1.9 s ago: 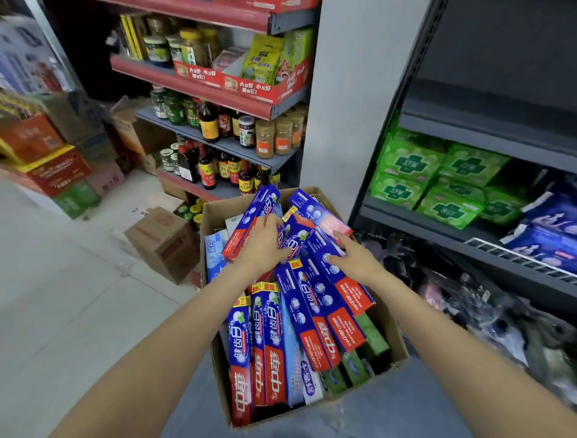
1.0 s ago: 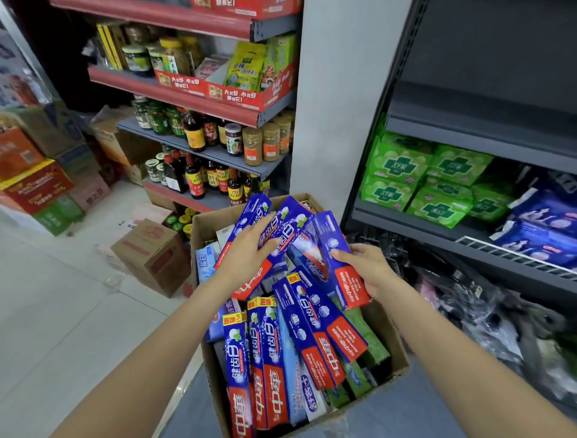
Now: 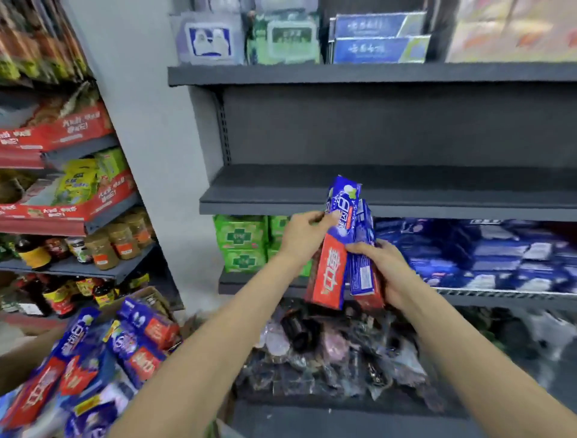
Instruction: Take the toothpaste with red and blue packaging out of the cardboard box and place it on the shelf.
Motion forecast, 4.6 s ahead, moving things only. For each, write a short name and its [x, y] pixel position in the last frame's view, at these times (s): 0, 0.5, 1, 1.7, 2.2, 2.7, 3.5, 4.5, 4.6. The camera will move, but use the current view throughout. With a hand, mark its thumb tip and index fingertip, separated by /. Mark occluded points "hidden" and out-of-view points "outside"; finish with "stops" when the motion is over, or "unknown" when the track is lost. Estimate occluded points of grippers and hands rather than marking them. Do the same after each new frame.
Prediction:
red and blue toothpaste box: [334, 244] [491, 185] [540, 167] [540, 164] [530, 166] [517, 160] [530, 160] stops
red and blue toothpaste box: [363, 256] [572, 200] outside outside outside [559, 164] [551, 159] [544, 173] [545, 173]
left hand: [344, 212]/[337, 215] [518, 192]/[493, 174] [550, 164]/[543, 147] [560, 156]/[559, 144] [536, 157]/[518, 146] [535, 159]/[526, 150] outside/[570, 154] [541, 167]/[527, 159] [542, 166]/[528, 158]
right hand: [341, 248]/[350, 242] [567, 189]/[560, 196] outside outside outside [574, 156]/[559, 146] [572, 146]/[573, 145] outside/[570, 155] outside/[572, 153]

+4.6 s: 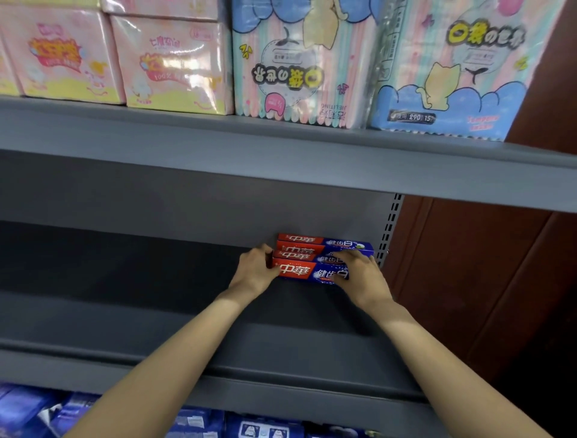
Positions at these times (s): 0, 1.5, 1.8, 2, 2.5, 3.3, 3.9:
left hand: [281, 264]/[274, 248] outside outside outside outside outside outside
right hand: [332, 273]/[333, 247] outside outside outside outside outside outside

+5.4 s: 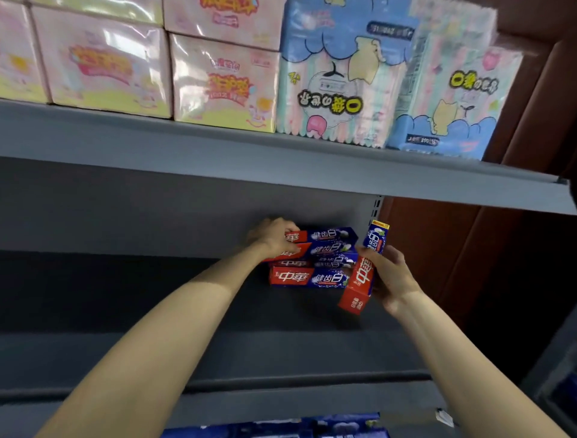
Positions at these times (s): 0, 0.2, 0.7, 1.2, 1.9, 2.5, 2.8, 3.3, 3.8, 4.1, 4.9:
red and blue toothpaste box: [313, 242] [318, 242] [322, 254] [323, 252] [325, 249] [325, 249] [325, 249] hidden hidden hidden hidden
red and blue toothpaste box: [364, 267] [372, 273] [357, 274] [336, 252] [314, 236] [308, 238] [294, 241] stops
left hand: [302, 249]/[301, 232] [307, 244]/[309, 232] [312, 257]/[311, 250] [321, 258]/[319, 236] [293, 233]/[293, 221] [285, 238]/[286, 220] [247, 245]/[249, 235] outside unknown
right hand: [352, 247]/[373, 242] [360, 254]/[374, 249] [357, 259]/[365, 255] [344, 235]/[356, 248] [338, 238]/[334, 220] [327, 242]/[324, 221] [275, 250]/[268, 239] outside unknown

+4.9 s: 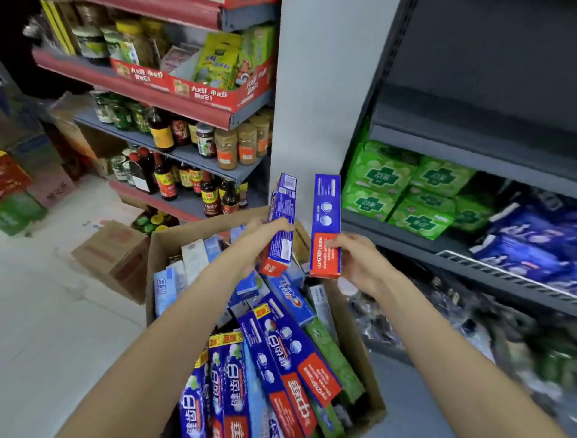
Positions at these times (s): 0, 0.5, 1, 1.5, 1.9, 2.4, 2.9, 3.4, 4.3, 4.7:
red and blue toothpaste box: [279, 224] [499, 223] outside outside outside outside outside outside outside outside
red and blue toothpaste box: [325, 226] outside outside outside outside outside outside outside outside outside
left hand: [296, 226]/[286, 227] outside outside outside outside outside outside outside outside outside
right hand: [324, 244]/[321, 240] outside outside outside outside outside outside outside outside outside

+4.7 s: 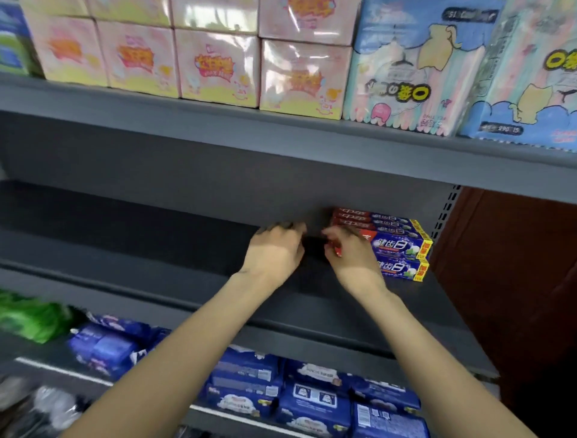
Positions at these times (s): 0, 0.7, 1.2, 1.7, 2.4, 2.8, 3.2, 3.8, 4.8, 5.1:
red and blue toothpaste box: hidden outside outside outside outside outside [135, 299] [295, 265] [338, 269] [337, 272]
red and blue toothpaste box: hidden outside outside outside outside outside [141, 322] [349, 261] [383, 275] [409, 292]
left hand: [298, 235]/[300, 225] outside outside outside outside outside [163, 287]/[165, 292] [318, 249]/[307, 250] [358, 251]/[338, 245] [358, 252]/[342, 242]
right hand: [328, 245]/[321, 231] outside outside outside outside outside [204, 280]/[212, 290] [374, 257]/[407, 253] [397, 264]/[428, 245] [351, 257]/[366, 227]

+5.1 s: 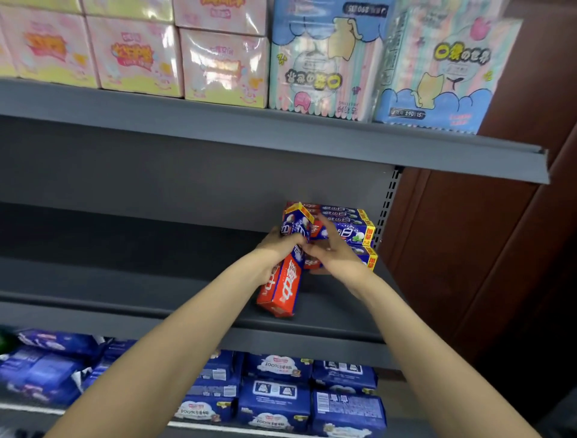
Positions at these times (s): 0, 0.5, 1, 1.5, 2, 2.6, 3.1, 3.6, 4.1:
red and blue toothpaste box: [287, 260] [308, 259] [333, 238] [320, 234] stops
left hand: [307, 240]/[293, 232] [331, 259]/[324, 228] [308, 242]/[296, 222] [290, 231]/[279, 224] [266, 239]/[266, 222] outside unknown
right hand: [299, 244]/[314, 215] [336, 253]/[342, 225] [362, 245]/[376, 231] [349, 245]/[371, 226] [304, 241]/[301, 222] outside unknown

